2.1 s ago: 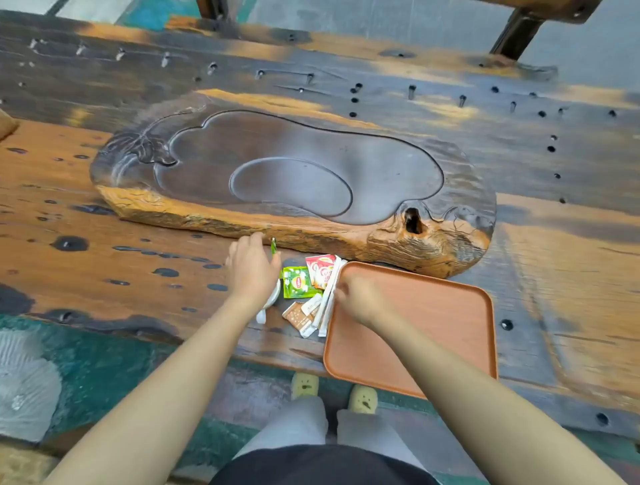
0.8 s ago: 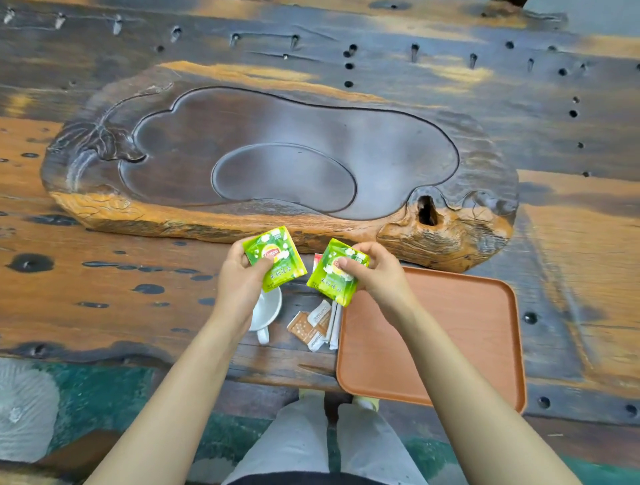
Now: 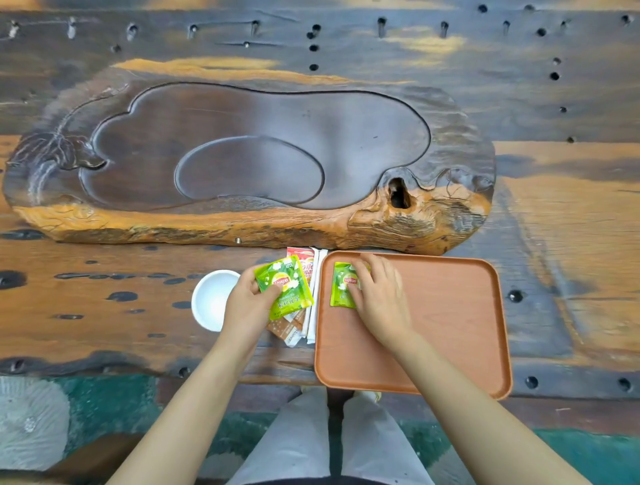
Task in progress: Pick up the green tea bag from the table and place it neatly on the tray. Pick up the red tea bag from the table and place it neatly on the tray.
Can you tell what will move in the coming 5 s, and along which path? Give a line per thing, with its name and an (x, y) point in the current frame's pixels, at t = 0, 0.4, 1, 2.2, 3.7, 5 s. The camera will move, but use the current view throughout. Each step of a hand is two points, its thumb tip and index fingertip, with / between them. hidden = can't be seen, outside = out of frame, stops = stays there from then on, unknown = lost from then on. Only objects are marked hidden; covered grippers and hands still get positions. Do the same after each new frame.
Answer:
green Lipton tea bag: (284, 287) (321, 293) (392, 282) stops
red and white Coffee-mate packet: (299, 263) (299, 263) (299, 263) (294, 257) (230, 275) (240, 280)
red and white Coffee-mate packet: (304, 266) (304, 266) (304, 266) (300, 258) (258, 275) (268, 277)
small brown sugar packet: (287, 323) (287, 323) (287, 323) (287, 323) hidden (314, 313)
small brown sugar packet: (286, 332) (286, 332) (286, 332) (286, 332) hidden (318, 324)
left hand: (278, 282)/(276, 265) (316, 290)/(315, 273) (354, 296)/(353, 276) (301, 264)/(297, 257) (244, 277)/(245, 263) (257, 279)/(256, 268)
right hand: (351, 285)/(357, 264) (346, 283)/(342, 288) (405, 285)/(408, 283) (311, 284)/(308, 266) (278, 316)/(279, 292) (319, 296)/(310, 290)

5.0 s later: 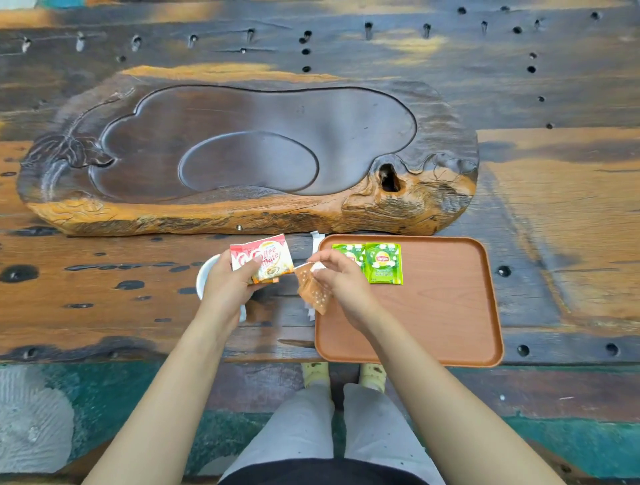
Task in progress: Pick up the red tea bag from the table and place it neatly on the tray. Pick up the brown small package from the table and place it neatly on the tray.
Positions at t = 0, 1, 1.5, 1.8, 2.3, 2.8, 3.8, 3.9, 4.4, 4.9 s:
red and white Coffee-mate packet: (242, 259) (421, 265) (428, 263) (423, 259) (433, 263) (424, 263) stops
red and white Coffee-mate packet: (268, 257) (366, 280) (390, 277) (457, 265) (462, 263) stops
small brown sugar packet: (313, 287) hidden hidden hidden (480, 294) (459, 292) (371, 304) (363, 322) (348, 323) (350, 333)
small brown sugar packet: (317, 296) hidden hidden hidden hidden (466, 302) (317, 300) (304, 301) (301, 309) (344, 299)
left hand: (258, 257)/(257, 248) (366, 273)/(368, 267) (390, 270)/(387, 265) (429, 263)/(419, 256) (429, 272)/(432, 255) (455, 268)/(459, 267) (316, 299)/(312, 280) (303, 302)/(298, 281) (298, 305)/(294, 292) (336, 295)/(333, 287)
right hand: (317, 272)/(308, 264) (431, 258)/(438, 260) (433, 259)/(441, 275) (465, 277)/(476, 288) (477, 268)/(480, 271) (465, 267)/(456, 280) (382, 293)/(384, 290) (369, 311)/(369, 309) (357, 307)/(358, 306) (358, 302)/(351, 309)

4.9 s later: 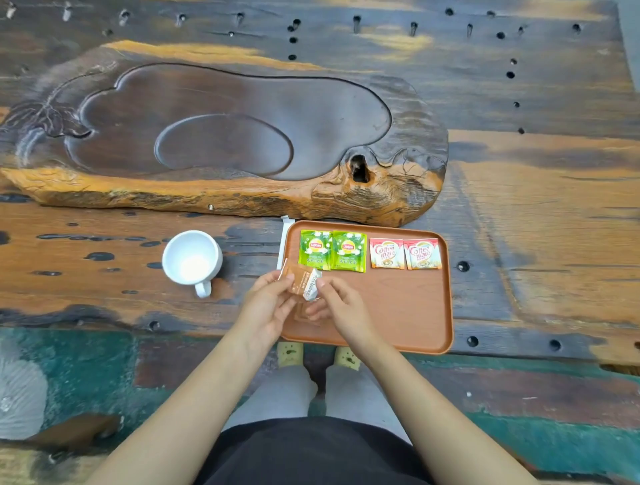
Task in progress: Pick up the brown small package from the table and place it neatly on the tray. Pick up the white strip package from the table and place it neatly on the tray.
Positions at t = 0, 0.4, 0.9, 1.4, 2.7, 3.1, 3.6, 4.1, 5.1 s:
small brown sugar packet: (304, 312) (311, 308) (318, 304) stops
small brown sugar packet: (301, 280) (344, 296) (350, 306) (345, 307) stops
long white strip packet: (283, 252) (283, 252) (283, 252) (283, 252) (267, 245) (331, 262) (398, 271) (392, 296) (413, 309)
long white strip packet: (281, 251) (281, 251) (281, 251) (281, 251) (262, 244) (323, 258) (347, 260) (344, 275) (407, 340)
left hand: (295, 276)/(293, 269) (341, 304)/(340, 290) (317, 304)/(315, 288) (299, 287)/(302, 279) (251, 275)/(244, 277) (321, 294)/(329, 292) (330, 292)/(339, 290) (311, 295)/(323, 293) (360, 321)/(370, 319)
right hand: (314, 283)/(307, 289) (359, 287)/(358, 289) (358, 291)/(360, 295) (359, 288)/(363, 282) (360, 305)/(371, 284) (331, 284)/(322, 288) (417, 287)/(399, 287) (412, 299)/(411, 298) (399, 319)/(397, 336)

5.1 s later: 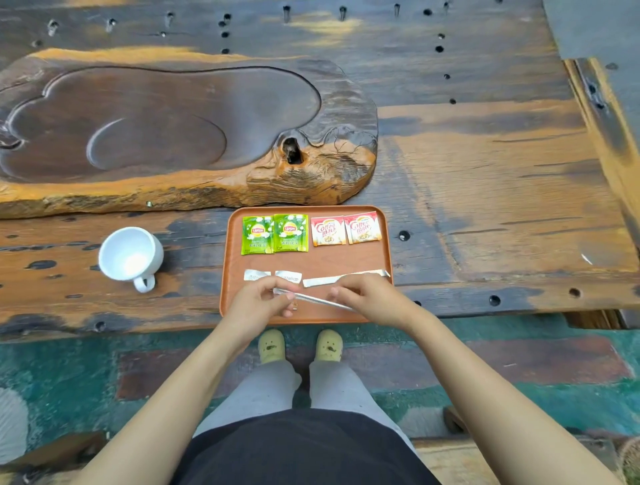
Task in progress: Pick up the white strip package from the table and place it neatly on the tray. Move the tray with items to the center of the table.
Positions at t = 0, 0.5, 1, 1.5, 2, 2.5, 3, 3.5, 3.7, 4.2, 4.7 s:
long white strip packet: (345, 277) (345, 277) (345, 277) (342, 279) (340, 279) (321, 125) stops
long white strip packet: (314, 299) (332, 293) (346, 299) (342, 298) (340, 178) stops
orange-brown plastic tray: (307, 264) (307, 264) (307, 264) (307, 264) (307, 264) (308, 265) (307, 251) (292, 145) (290, 125) (293, 120) (291, 113)
left hand: (292, 294)/(299, 290) (304, 286)/(311, 279) (293, 305)/(295, 286) (296, 302)/(297, 282) (239, 294)/(234, 278) (224, 295)/(223, 284) (214, 291)/(214, 279) (205, 175)/(206, 166) (206, 148)/(207, 141) (208, 133)/(212, 125) (185, 150)/(189, 145)
right hand: (330, 288)/(331, 305) (343, 289)/(354, 306) (366, 289)/(364, 292) (362, 287)/(362, 287) (360, 275)/(357, 270) (390, 262)/(390, 257) (401, 247)/(396, 235) (374, 138)/(371, 130) (368, 119)/(366, 112) (368, 114)/(365, 110) (360, 108)/(362, 100)

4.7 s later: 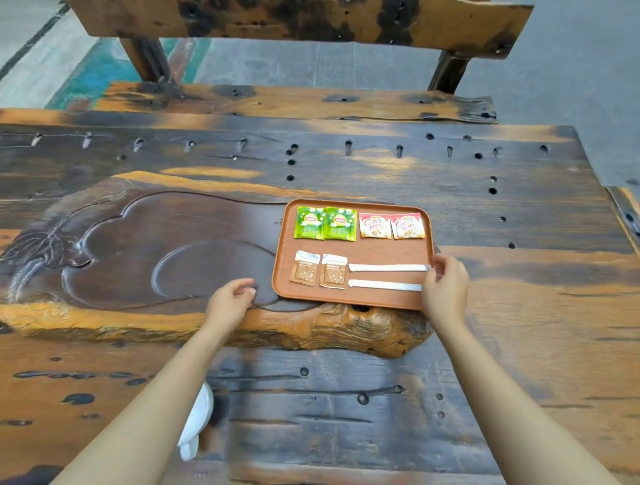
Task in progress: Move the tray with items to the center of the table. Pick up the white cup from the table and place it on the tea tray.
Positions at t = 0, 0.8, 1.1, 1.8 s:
white cup: (195, 411) (177, 412) (189, 402) (225, 270)
left hand: (251, 290)/(253, 281) (153, 401)/(163, 385) (153, 405)/(163, 391) (195, 368)/(174, 346)
right hand: (436, 270)/(435, 258) (184, 470)/(189, 457) (216, 419)/(221, 425) (257, 280)/(255, 286)

